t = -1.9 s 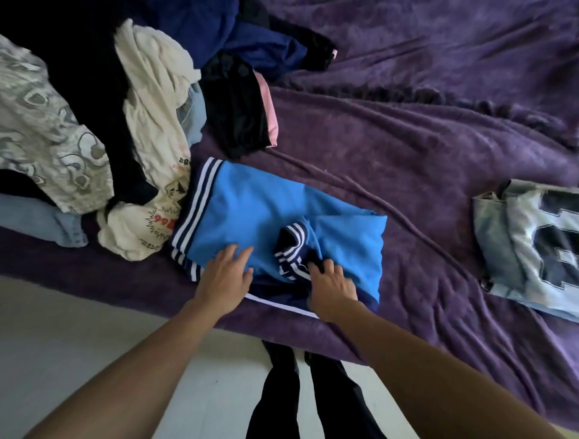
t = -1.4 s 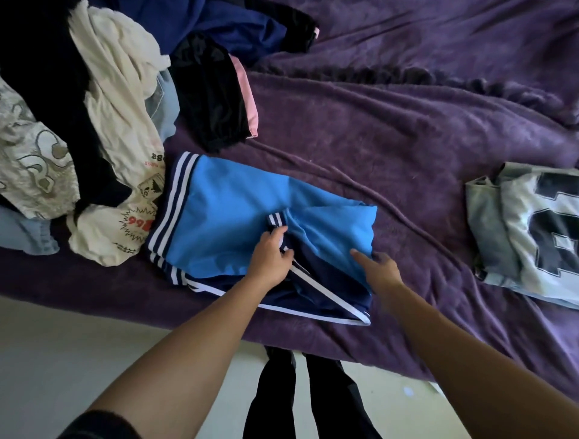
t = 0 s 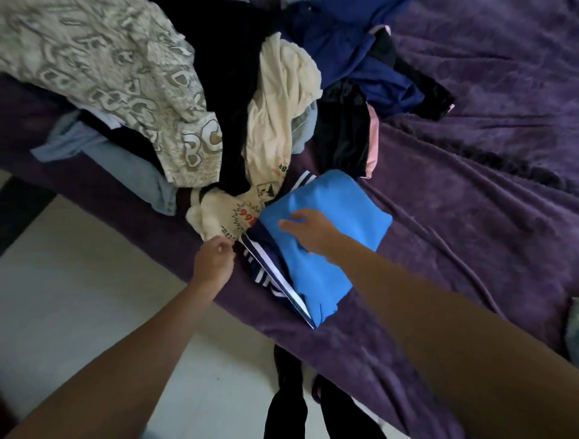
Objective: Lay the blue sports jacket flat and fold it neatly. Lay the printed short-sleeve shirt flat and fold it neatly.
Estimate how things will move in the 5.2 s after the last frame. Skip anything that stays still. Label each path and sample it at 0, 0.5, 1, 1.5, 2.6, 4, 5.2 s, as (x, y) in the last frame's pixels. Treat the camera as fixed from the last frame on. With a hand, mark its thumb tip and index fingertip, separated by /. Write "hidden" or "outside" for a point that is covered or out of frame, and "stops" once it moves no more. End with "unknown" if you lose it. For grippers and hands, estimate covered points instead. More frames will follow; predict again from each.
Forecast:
blue sports jacket: (318, 246) (306, 242) (321, 226) (346, 247) outside outside outside
left hand: (227, 247)/(237, 249) (277, 252)/(272, 230) (311, 195)/(306, 179) (319, 212)/(307, 192) outside (387, 315)/(363, 305) outside
right hand: (282, 220)/(289, 223) (315, 228)/(323, 205) (346, 244)/(371, 223) (334, 272)/(363, 255) outside (575, 265)/(564, 260) outside

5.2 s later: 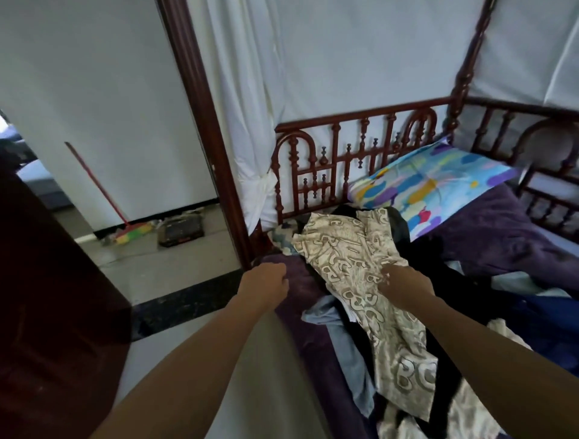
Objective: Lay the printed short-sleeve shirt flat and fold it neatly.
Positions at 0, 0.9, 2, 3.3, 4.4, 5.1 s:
beige letter-print short-sleeve shirt: (366, 285) (359, 276) (367, 255) outside outside outside
left hand: (287, 275)/(282, 276) (333, 241)/(331, 242) (368, 217)/(374, 216) outside outside outside
right hand: (380, 284)/(380, 274) (386, 275)/(412, 275) (424, 250)/(421, 244) unknown

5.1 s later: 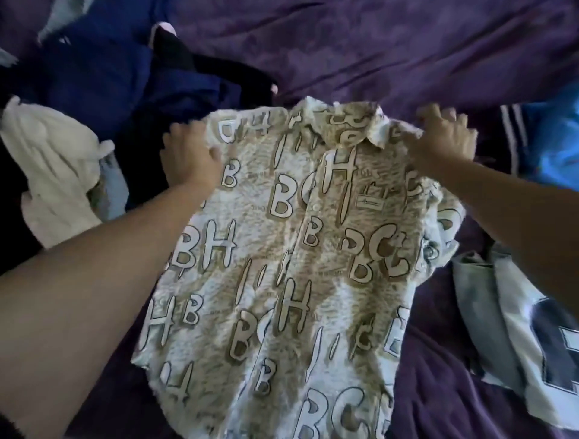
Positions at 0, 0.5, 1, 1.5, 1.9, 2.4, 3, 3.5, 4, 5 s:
beige letter-print short-sleeve shirt: (289, 272) (288, 272) (296, 271) (294, 273) (251, 272) (206, 280) (217, 262) (230, 258) (226, 262) (245, 216)
left hand: (211, 146)/(198, 130) (287, 311)/(282, 289) (342, 323)/(334, 310) (370, 401)/(363, 365) (234, 345)/(240, 336) (155, 344)/(139, 348) (149, 287)/(141, 277) (169, 327)/(156, 320) (140, 346)/(136, 336) (172, 165)/(148, 180)
right hand: (404, 130)/(424, 119) (443, 207)/(448, 214) (506, 193)/(529, 202) (507, 167)/(512, 181) (361, 90)/(365, 95) (166, 119)/(160, 120) (252, 229)/(251, 210) (216, 414)/(224, 362) (235, 374)/(259, 352) (249, 272)/(253, 244)

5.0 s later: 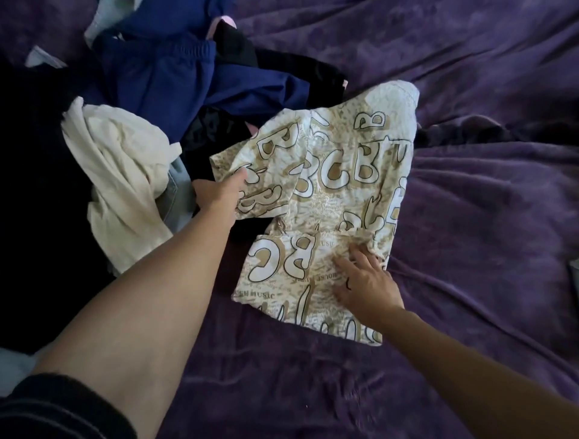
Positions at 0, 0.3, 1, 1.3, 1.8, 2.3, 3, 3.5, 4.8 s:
beige letter-print short-sleeve shirt: (326, 222) (326, 213) (355, 219) (342, 221) (340, 244) (344, 245) (348, 246) (345, 244) (344, 175)
left hand: (245, 168)/(213, 185) (236, 171)/(232, 170) (330, 258)/(325, 218) (249, 300)/(285, 259) (285, 287)/(286, 278) (270, 173)/(261, 174) (321, 252)/(331, 226) (269, 330)/(287, 319) (326, 163)/(314, 115)
right hand: (334, 284)/(333, 252) (345, 277)/(342, 255) (369, 301)/(380, 260) (360, 323)/(352, 287) (393, 394)/(368, 348) (385, 400)/(369, 335) (387, 382)/(366, 335) (376, 350)/(358, 317) (360, 150)/(378, 125)

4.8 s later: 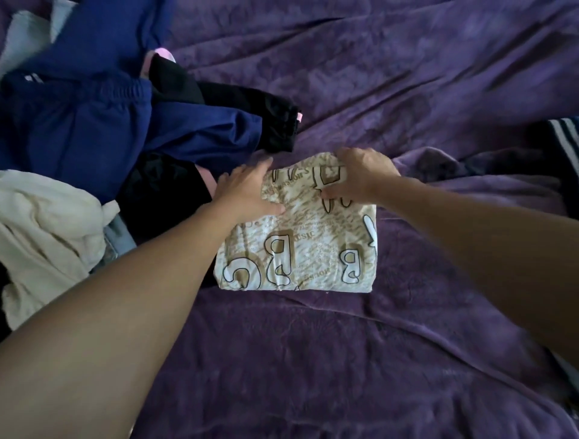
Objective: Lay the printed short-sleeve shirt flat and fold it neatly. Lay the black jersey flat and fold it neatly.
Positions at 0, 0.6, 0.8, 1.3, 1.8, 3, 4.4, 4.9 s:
beige letter-print short-sleeve shirt: (303, 231) (442, 293) (538, 314) outside outside outside stops
left hand: (285, 207)/(269, 155) (362, 289)/(324, 271) (454, 298)/(434, 300) outside outside (576, 435)/(520, 408) unknown
right hand: (319, 192)/(336, 163) (491, 302)/(531, 308) outside outside outside outside unknown

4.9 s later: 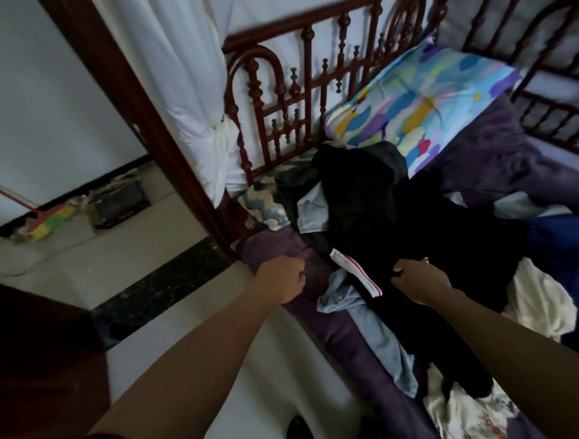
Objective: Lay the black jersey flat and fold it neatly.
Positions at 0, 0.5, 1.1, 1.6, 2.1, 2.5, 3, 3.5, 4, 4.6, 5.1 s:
black number 23 jersey: (421, 249) (421, 249) (401, 245) (388, 253) (478, 413) outside outside outside outside outside outside
left hand: (304, 271)/(300, 269) (360, 274)/(359, 264) (359, 239)/(353, 243) (318, 183)/(308, 192) (466, 209)/(449, 191) unknown
right hand: (392, 277)/(393, 268) (414, 275)/(406, 249) (419, 246)/(416, 249) (420, 230)/(419, 223) outside unknown

